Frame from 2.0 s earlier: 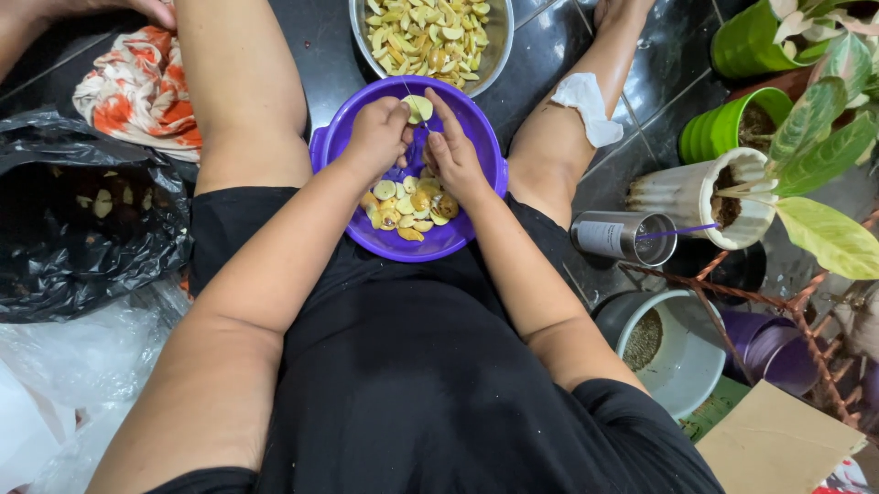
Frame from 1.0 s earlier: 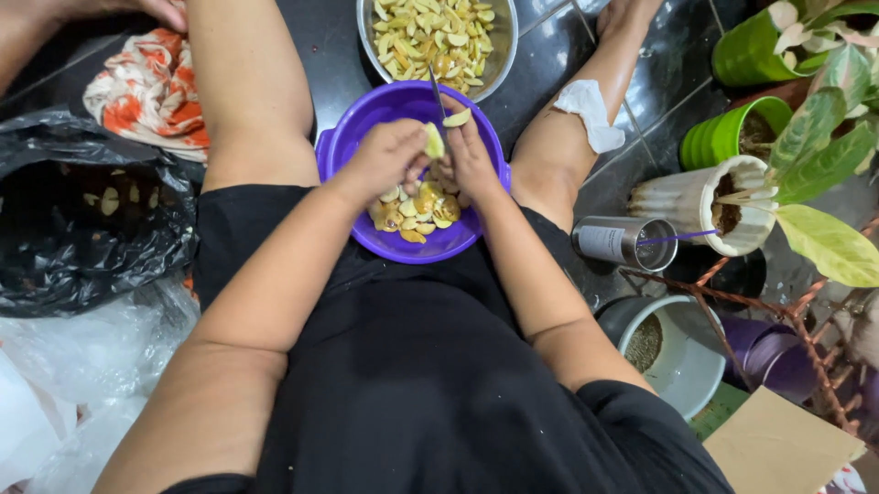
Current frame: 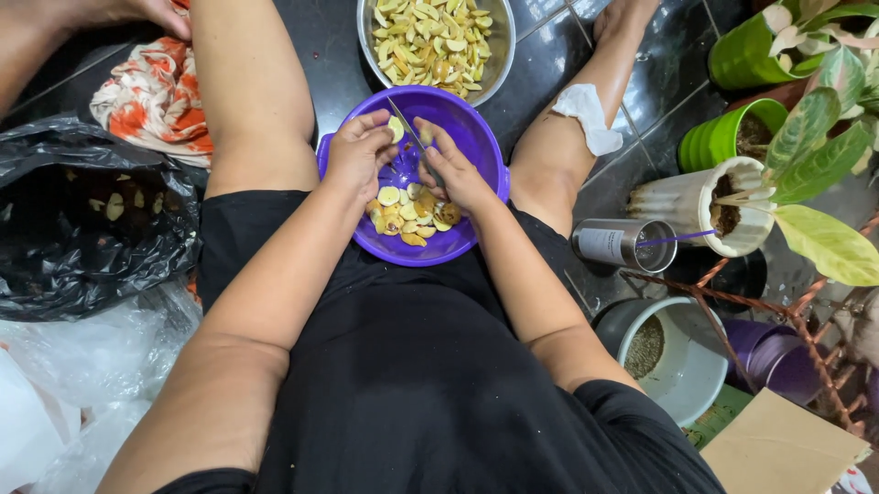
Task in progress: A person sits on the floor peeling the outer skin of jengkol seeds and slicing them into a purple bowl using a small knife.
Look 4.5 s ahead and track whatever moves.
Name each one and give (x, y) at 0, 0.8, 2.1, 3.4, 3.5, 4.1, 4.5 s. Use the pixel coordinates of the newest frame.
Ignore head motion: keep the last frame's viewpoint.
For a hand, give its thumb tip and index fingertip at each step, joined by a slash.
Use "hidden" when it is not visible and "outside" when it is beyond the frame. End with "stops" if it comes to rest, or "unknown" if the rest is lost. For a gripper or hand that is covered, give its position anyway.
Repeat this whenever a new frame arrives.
small knife with teal handle: (415, 137) (412, 139) (404, 138) (443, 98) (455, 78) (472, 104) (473, 135)
pale yellow jengkol seed: (394, 129) (398, 126) (401, 133) (412, 133) hidden hidden hidden
left hand: (392, 135)/(386, 117) (392, 126)/(382, 124) (391, 135)/(385, 131) (406, 126)/(406, 123) (413, 70)/(412, 72) (419, 167)/(420, 160) (418, 165)/(417, 161)
right hand: (429, 145)/(415, 117) (426, 149)/(410, 117) (422, 150)/(409, 120) (457, 105)/(445, 99) (475, 65)/(453, 60) (485, 111)/(472, 85) (487, 146)/(475, 119)

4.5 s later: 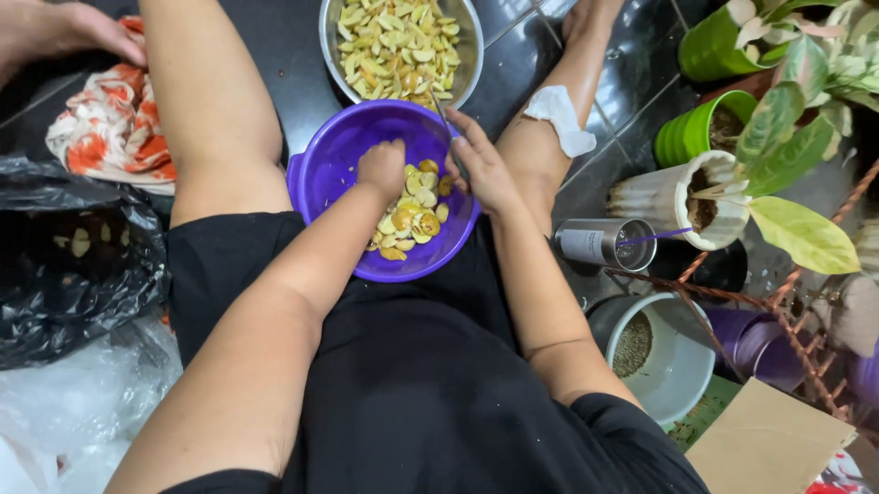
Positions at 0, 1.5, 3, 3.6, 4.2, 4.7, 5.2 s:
small knife with teal handle: (448, 126) (414, 127) (406, 116) (406, 126) (442, 83) (471, 31) (471, 79)
pale yellow jengkol seed: hidden (402, 114) (412, 127) (411, 131) (409, 90) hidden hidden
left hand: (397, 160)/(397, 156) (391, 105)/(383, 110) (394, 110)/(403, 135) (392, 112)/(404, 134) (395, 76)/(402, 96) (393, 98)/(387, 92) (396, 170)/(400, 154)
right hand: (462, 136)/(449, 109) (429, 137)/(413, 104) (423, 137)/(409, 110) (426, 146)/(410, 116) (450, 83)/(442, 68) outside/(459, 41) (473, 56)/(462, 30)

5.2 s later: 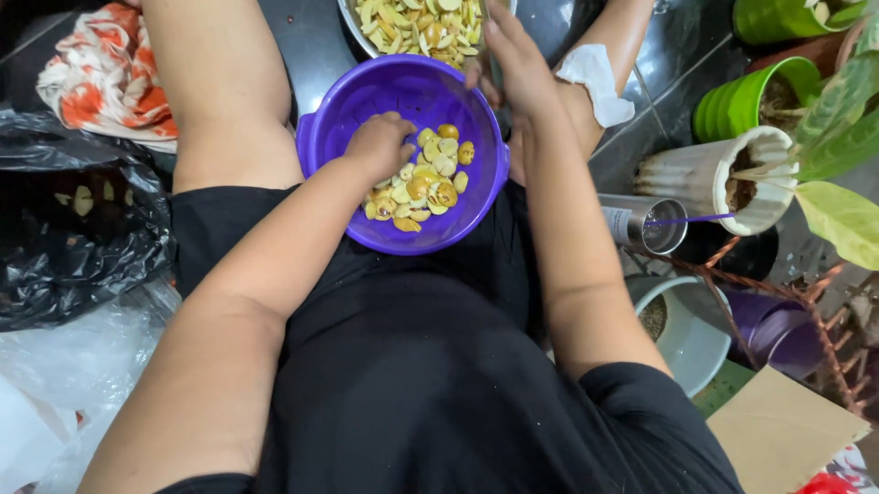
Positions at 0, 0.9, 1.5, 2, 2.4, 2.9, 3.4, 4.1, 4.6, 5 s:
small knife with teal handle: (490, 52) (425, 124) (425, 134) (429, 127) (420, 153) (425, 159) (420, 190) (428, 200) (421, 223) (414, 221)
large round yellow jengkol seed: hidden (417, 107) (416, 119) (422, 121) (420, 140) (423, 148) (403, 196) (403, 240) (405, 263) (408, 267)
left hand: (407, 149)/(411, 132) (408, 110)/(401, 97) (403, 117)/(399, 109) (400, 105)/(412, 119) (403, 124)/(417, 151) (404, 140)/(419, 169) (304, 156)/(426, 129) (284, 220)/(436, 253) (259, 235)/(433, 271) (260, 249)/(426, 271)
right hand: (494, 27)/outside (447, 145)/(437, 96) (443, 153)/(436, 104) (453, 151)/(438, 104) (443, 179)/(428, 119) (448, 180)/(431, 125) (444, 204)/(406, 168) (428, 234)/(418, 229) (416, 256)/(417, 274) (412, 258)/(412, 268)

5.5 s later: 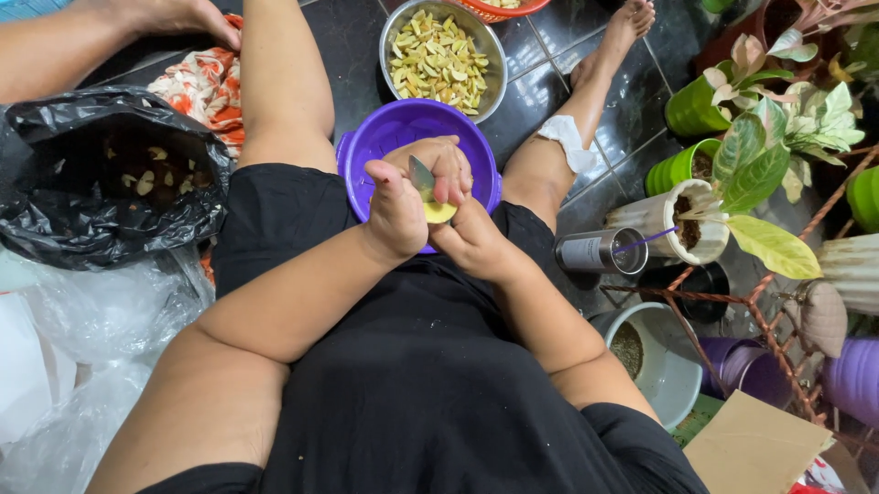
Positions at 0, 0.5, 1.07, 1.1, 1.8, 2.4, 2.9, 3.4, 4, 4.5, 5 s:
small knife with teal handle: (429, 188) (426, 158) (434, 141) (434, 141) (427, 143) (427, 145) (449, 155) (434, 163) (434, 154) (424, 153) (424, 158)
large round yellow jengkol seed: (437, 209) (429, 173) (440, 154) (440, 154) (439, 156) (436, 154) (417, 157) (418, 163) (416, 141) stops
left hand: (364, 178)/(444, 209) (339, 116)/(444, 135) (467, 178)/(433, 140) (466, 179)/(431, 141) (455, 170)/(434, 160) (446, 162)/(428, 164) (397, 133)/(429, 157) (419, 155)/(420, 155) (407, 138)/(409, 127) (405, 138)/(406, 129) (403, 138)/(406, 135)
right hand: (431, 219)/(423, 227) (429, 195)/(427, 148) (457, 178)/(451, 123) (455, 180)/(451, 124) (443, 188)/(439, 143) (444, 174)/(435, 139) (466, 162)/(447, 140) (451, 166)/(434, 137) (451, 173)/(442, 127) (445, 174)/(427, 135) (442, 175)/(426, 138)

